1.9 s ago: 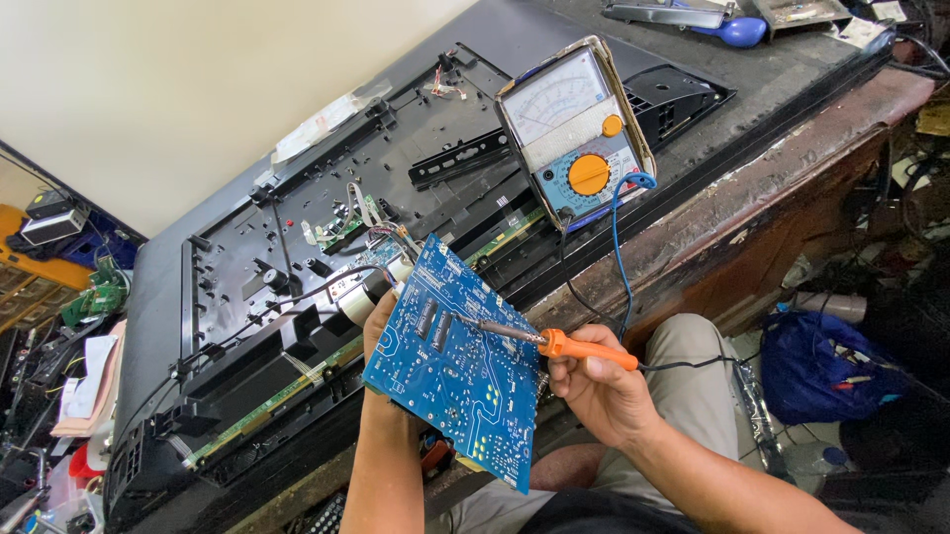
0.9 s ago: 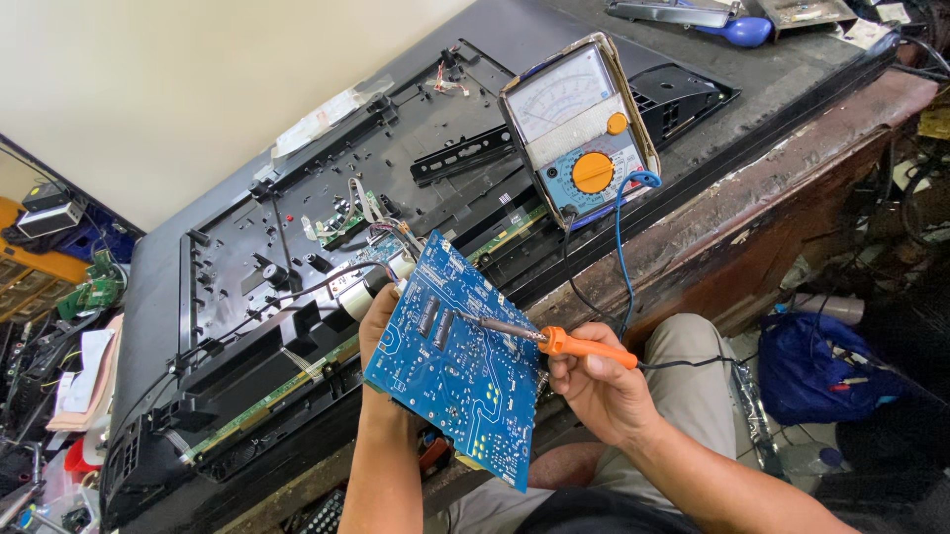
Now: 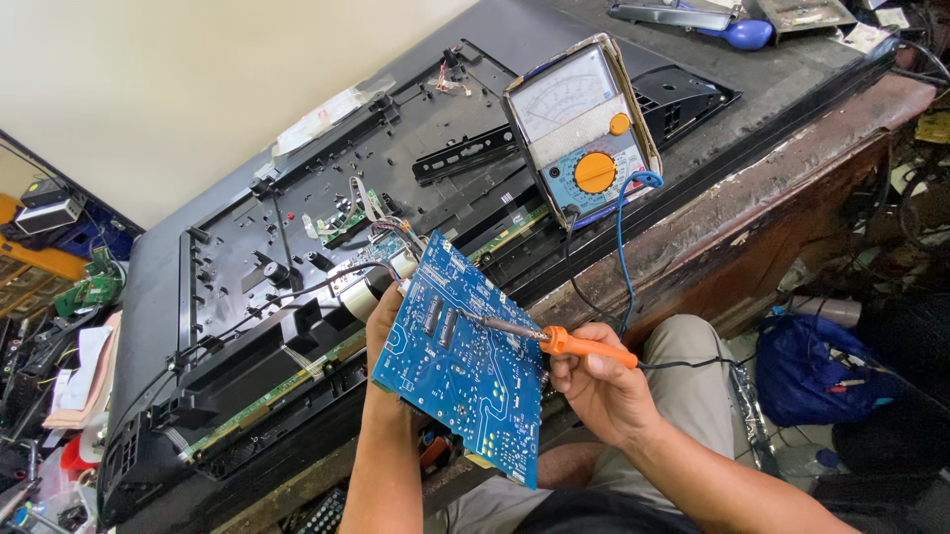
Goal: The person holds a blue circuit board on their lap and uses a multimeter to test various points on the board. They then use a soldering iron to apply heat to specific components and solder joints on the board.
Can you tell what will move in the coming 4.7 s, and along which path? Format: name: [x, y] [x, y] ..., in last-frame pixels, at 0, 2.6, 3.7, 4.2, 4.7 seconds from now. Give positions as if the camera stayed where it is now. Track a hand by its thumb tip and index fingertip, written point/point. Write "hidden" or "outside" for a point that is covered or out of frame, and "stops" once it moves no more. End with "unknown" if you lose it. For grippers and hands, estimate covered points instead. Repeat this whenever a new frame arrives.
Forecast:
blue circuit board: [462, 356] [442, 354] stops
orange-handled soldering iron: [564, 343] [840, 1] hidden hidden hidden
left hand: [438, 308]/[430, 269] [472, 425]/[458, 434] [466, 451]/[473, 438] [474, 449]/[479, 434] [476, 449]/[481, 434]
right hand: [587, 365]/[579, 339] [759, 125]/[754, 148] [484, 442]/[489, 450] stops

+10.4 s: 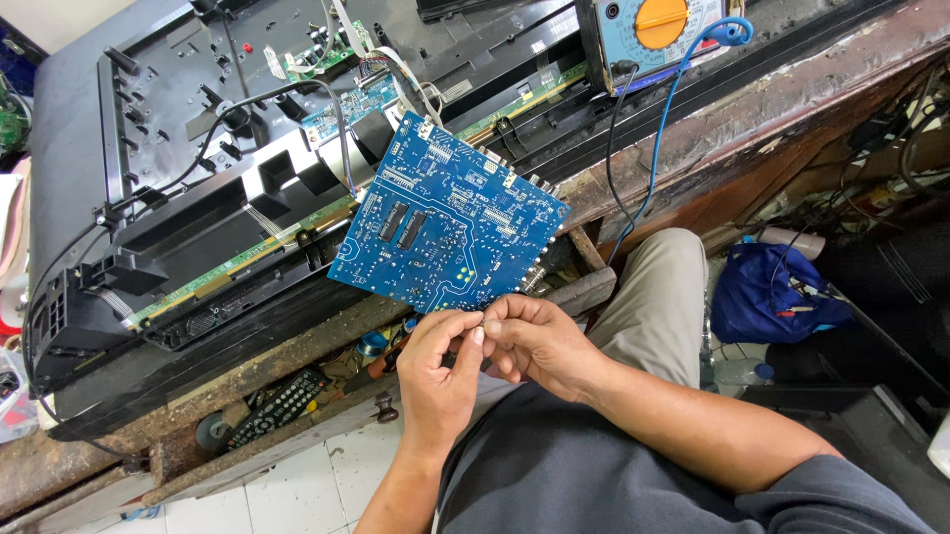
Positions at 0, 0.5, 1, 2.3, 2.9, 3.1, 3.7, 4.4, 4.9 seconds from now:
blue circuit board: [447, 220] [447, 220] [447, 220] [447, 220] [442, 228] [441, 228] [409, 149] outside outside
left hand: [477, 330]/[482, 317] [477, 331]/[481, 317] [483, 336]/[484, 338] [489, 341]/[494, 349] [318, 308]/[326, 300] [317, 307]/[321, 294] [158, 175]/[178, 176] outside outside
right hand: [487, 320]/[491, 330] [485, 321]/[488, 331] [485, 337]/[496, 347] [505, 341]/[507, 346] [551, 245]/[555, 192] [549, 241]/[554, 193] [587, 155]/[571, 118] outside/[531, 28] outside/[533, 41]

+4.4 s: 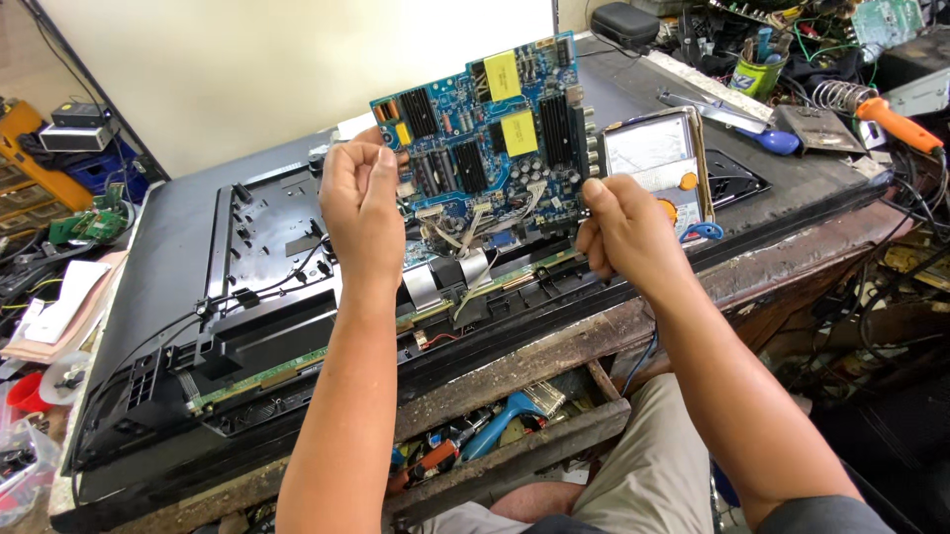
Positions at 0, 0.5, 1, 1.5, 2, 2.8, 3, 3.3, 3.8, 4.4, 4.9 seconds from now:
blue circuit board: [482, 141] [484, 155] [485, 154] [506, 173] [530, 181] stops
red multimeter probe with blue lead: hidden hidden hidden hidden hidden [654, 331] [695, 357] [713, 370] [568, 459] [637, 488] [574, 439]
gray multimeter probe with black lead: hidden hidden hidden hidden hidden [638, 332] [629, 357] [799, 324] [657, 345] [678, 477] [615, 468]
left hand: [384, 157]/[389, 167] [401, 150]/[408, 153] [402, 150]/[407, 152] [434, 137]/[437, 139] [436, 148]/[440, 150] [606, 400]/[614, 404] [618, 409]/[623, 421] [594, 436]/[597, 449] [511, 398]/[510, 402] [484, 389]/[494, 390] [551, 427]/[557, 428]
right hand: [589, 179]/[579, 214] [561, 192]/[575, 220] [566, 201]/[577, 218] [570, 238]/[590, 219] [648, 293]/[649, 277] [633, 414]/[643, 415] [679, 460]/[656, 474] [774, 379]/[744, 362] [605, 485]/[587, 492] [673, 511]/[680, 492] [605, 480]/[596, 480]

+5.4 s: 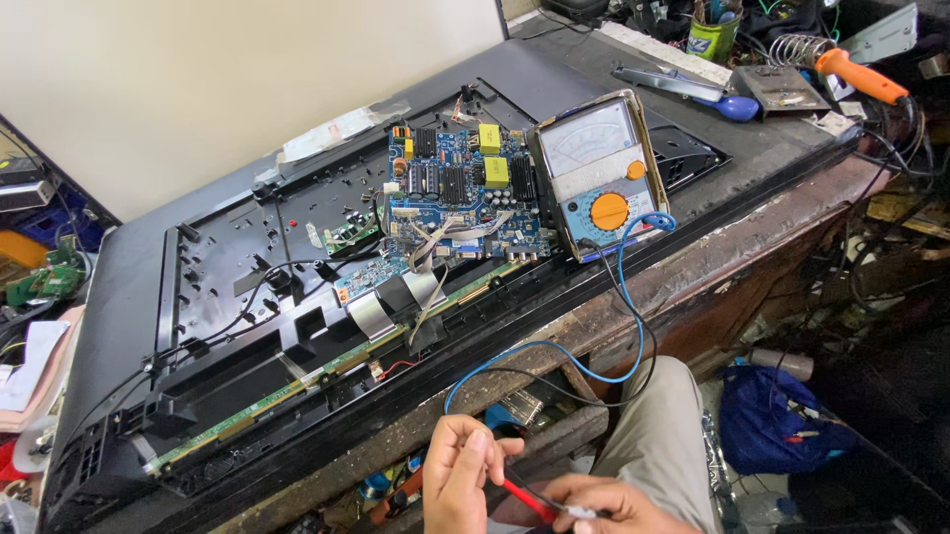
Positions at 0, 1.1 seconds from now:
red multimeter probe with blue lead: [530, 500] [566, 490]
gray multimeter probe with black lead: [580, 513] [632, 502]
left hand: [477, 434]/[490, 447] [471, 422]/[489, 423]

